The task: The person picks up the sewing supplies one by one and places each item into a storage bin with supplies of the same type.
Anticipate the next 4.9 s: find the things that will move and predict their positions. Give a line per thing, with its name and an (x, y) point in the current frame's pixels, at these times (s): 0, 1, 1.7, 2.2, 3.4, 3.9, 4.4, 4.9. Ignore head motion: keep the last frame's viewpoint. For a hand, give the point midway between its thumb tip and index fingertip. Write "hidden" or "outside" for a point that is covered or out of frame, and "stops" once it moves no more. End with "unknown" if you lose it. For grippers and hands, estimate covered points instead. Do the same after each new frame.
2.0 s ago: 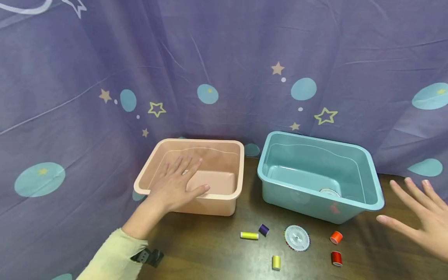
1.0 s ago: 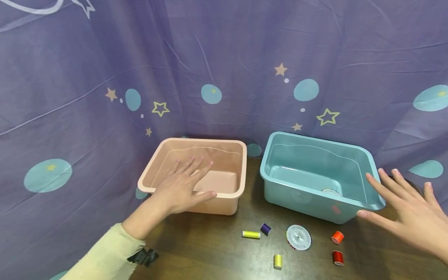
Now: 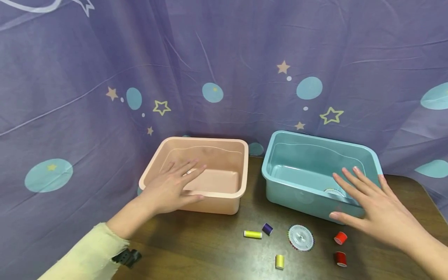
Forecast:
left hand: (198, 181) (189, 186) (187, 187) (186, 189) stops
right hand: (329, 195) (289, 211) (277, 218) (269, 224) (252, 233) (248, 234) (245, 236) (244, 235)

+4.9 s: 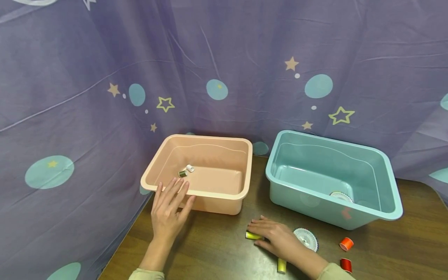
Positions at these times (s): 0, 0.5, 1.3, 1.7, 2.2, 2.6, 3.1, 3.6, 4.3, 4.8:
long yellow thread spool: (254, 236) (252, 235) (250, 230) (249, 227) (250, 213) (244, 196) (234, 178) (222, 166) (208, 160) (201, 159)
right hand: (246, 236) (245, 235) (246, 229) (245, 226) (246, 209) (240, 191) (233, 176) (219, 165) (205, 160) (199, 160)

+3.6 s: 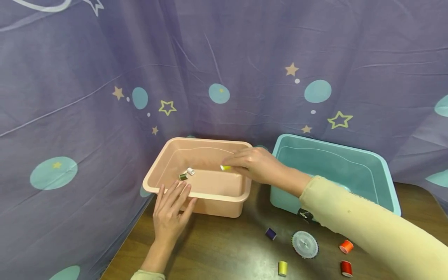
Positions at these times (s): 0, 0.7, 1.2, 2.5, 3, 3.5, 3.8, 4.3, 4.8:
long yellow thread spool: (226, 167) (212, 162) (205, 161) (211, 184) stops
right hand: (222, 166) (208, 162) (201, 162) (198, 170) (203, 172) (216, 171) (228, 171) (252, 183) (261, 204)

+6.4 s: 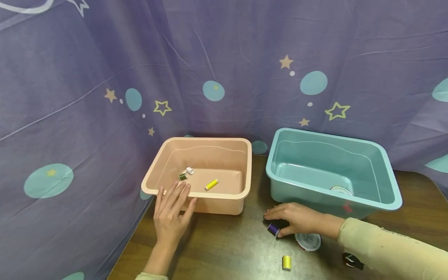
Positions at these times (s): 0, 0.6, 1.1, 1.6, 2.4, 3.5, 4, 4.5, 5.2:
purple thread spool: (273, 229) (272, 230) (269, 227) (267, 223) (265, 200) (240, 166) (226, 163) (207, 161) (193, 161)
right hand: (266, 227) (265, 230) (263, 226) (260, 223) (259, 200) (235, 171) (220, 165) (201, 164) (186, 163)

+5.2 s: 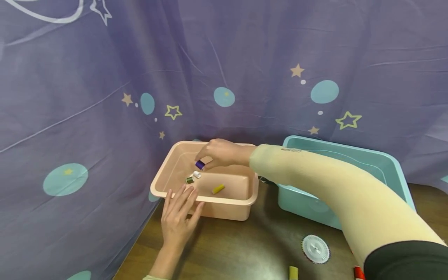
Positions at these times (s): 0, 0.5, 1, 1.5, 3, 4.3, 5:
purple thread spool: (200, 165) (200, 167) (201, 164) (213, 186) stops
right hand: (194, 167) (195, 170) (196, 167) (200, 165) (239, 182) (277, 234) (285, 248)

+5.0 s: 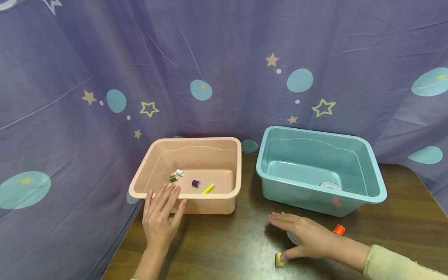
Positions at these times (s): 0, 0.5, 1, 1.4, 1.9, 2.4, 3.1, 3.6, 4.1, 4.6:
short yellow thread spool: (279, 260) (279, 260) (279, 260) (279, 260) (278, 253) (277, 251) (267, 235) (259, 225) (252, 212) (246, 198)
right hand: (269, 239) (269, 248) (270, 251) (270, 254) (270, 253) (270, 251) (260, 234) (253, 224) (247, 211) (241, 198)

